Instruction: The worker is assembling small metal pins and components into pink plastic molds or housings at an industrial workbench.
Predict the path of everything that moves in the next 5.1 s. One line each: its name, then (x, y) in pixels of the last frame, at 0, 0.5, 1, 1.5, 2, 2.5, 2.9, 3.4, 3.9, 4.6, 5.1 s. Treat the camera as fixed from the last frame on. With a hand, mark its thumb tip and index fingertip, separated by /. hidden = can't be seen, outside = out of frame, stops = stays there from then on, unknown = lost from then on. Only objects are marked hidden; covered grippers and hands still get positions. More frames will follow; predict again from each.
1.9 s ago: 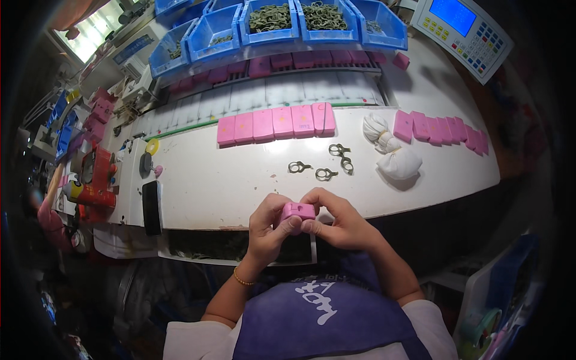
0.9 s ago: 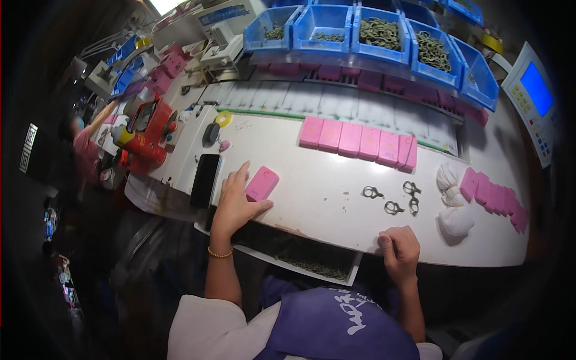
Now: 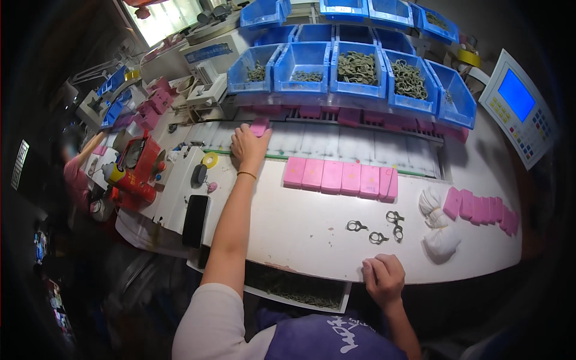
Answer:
pink rubber mold block: (259, 128) (251, 150) (251, 150) (251, 150) (251, 150) (251, 150) hidden hidden hidden hidden hidden
pink rubber mold with yellow cavity: (388, 184) (388, 183) (362, 261) (351, 268) (349, 261) (338, 251) (335, 251) stops
thin dark rubber band: (391, 184) (390, 182) (365, 261) (356, 269) (355, 277) (408, 255) (412, 253) (414, 250) (411, 251) (414, 243) (407, 244)
left hand: (270, 131)/(249, 129) (378, 197)/(385, 162) (354, 277)/(358, 238) (350, 260)/(349, 245) (353, 262)/(349, 253) (339, 256)/(335, 239) (335, 254)/(332, 239) stops
right hand: (369, 262)/(371, 263) (363, 261)/(367, 261) (362, 269)/(363, 242) (355, 277)/(359, 250) (346, 285)/(353, 282) (408, 251)/(404, 246) (421, 255)/(407, 243) (414, 248)/(407, 243) (409, 251)/(409, 247) (413, 243)/(416, 231) (411, 249)/(409, 237)

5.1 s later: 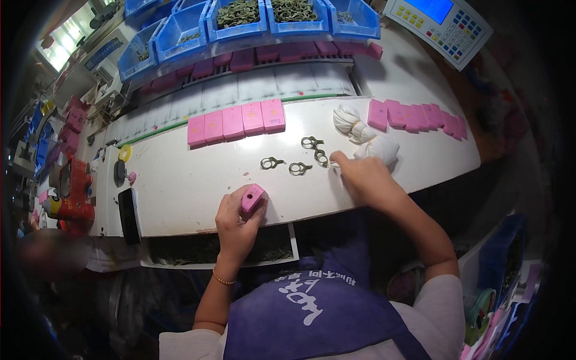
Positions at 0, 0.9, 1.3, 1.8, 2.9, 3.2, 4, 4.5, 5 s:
pink rubber mold with yellow cavity: (253, 199) (259, 202) (273, 204) (271, 200) (265, 196) (268, 200) (276, 193) (273, 194) (288, 207)
thin dark rubber band: (337, 168) (346, 162) (350, 160) stops
olive green ring-shaped casting: hidden hidden hidden hidden (256, 193) (256, 197) (276, 194) (280, 195) (291, 171)
left hand: (261, 204)/(251, 189) (277, 219)/(264, 180) (287, 214)/(270, 189) (284, 214)/(269, 191) (243, 190)/(245, 182) (240, 190)/(242, 201) (261, 183)/(266, 202) (254, 183)/(257, 201) (289, 215)/(280, 199)
right hand: (346, 173)/(338, 161) (351, 159)/(349, 155) (266, 221)/(266, 183) (271, 200)/(263, 177) (286, 198)/(277, 185) (292, 205)/(286, 188) (280, 197)/(283, 195) (288, 193)/(287, 195) (300, 173)/(304, 169)

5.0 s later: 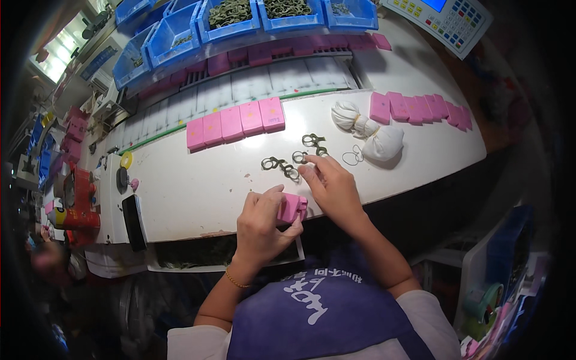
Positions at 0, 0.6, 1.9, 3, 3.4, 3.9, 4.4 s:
pink rubber mold with yellow cavity: (291, 208) (248, 210) (262, 183) (282, 204) (234, 182) (228, 186) (237, 185)
thin dark rubber band: (353, 156) (353, 156) (353, 156) (353, 156) (353, 156) (349, 157) (334, 184)
white knotted cloth pouch: (372, 134) (372, 134) (289, 216) (389, 129) stops
left hand: (293, 215)/(282, 200) (211, 188)/(253, 186) (234, 167)/(266, 168) (277, 203)/(276, 199) (239, 188)/(229, 182) (231, 189)/(222, 180) (302, 208)/(298, 186)
right hand: (302, 173)/(306, 168) (272, 241)/(272, 216) (305, 239)/(272, 224) (292, 209)/(288, 193) (362, 168)/(362, 163) (353, 166)/(357, 163) (340, 187)/(342, 185)

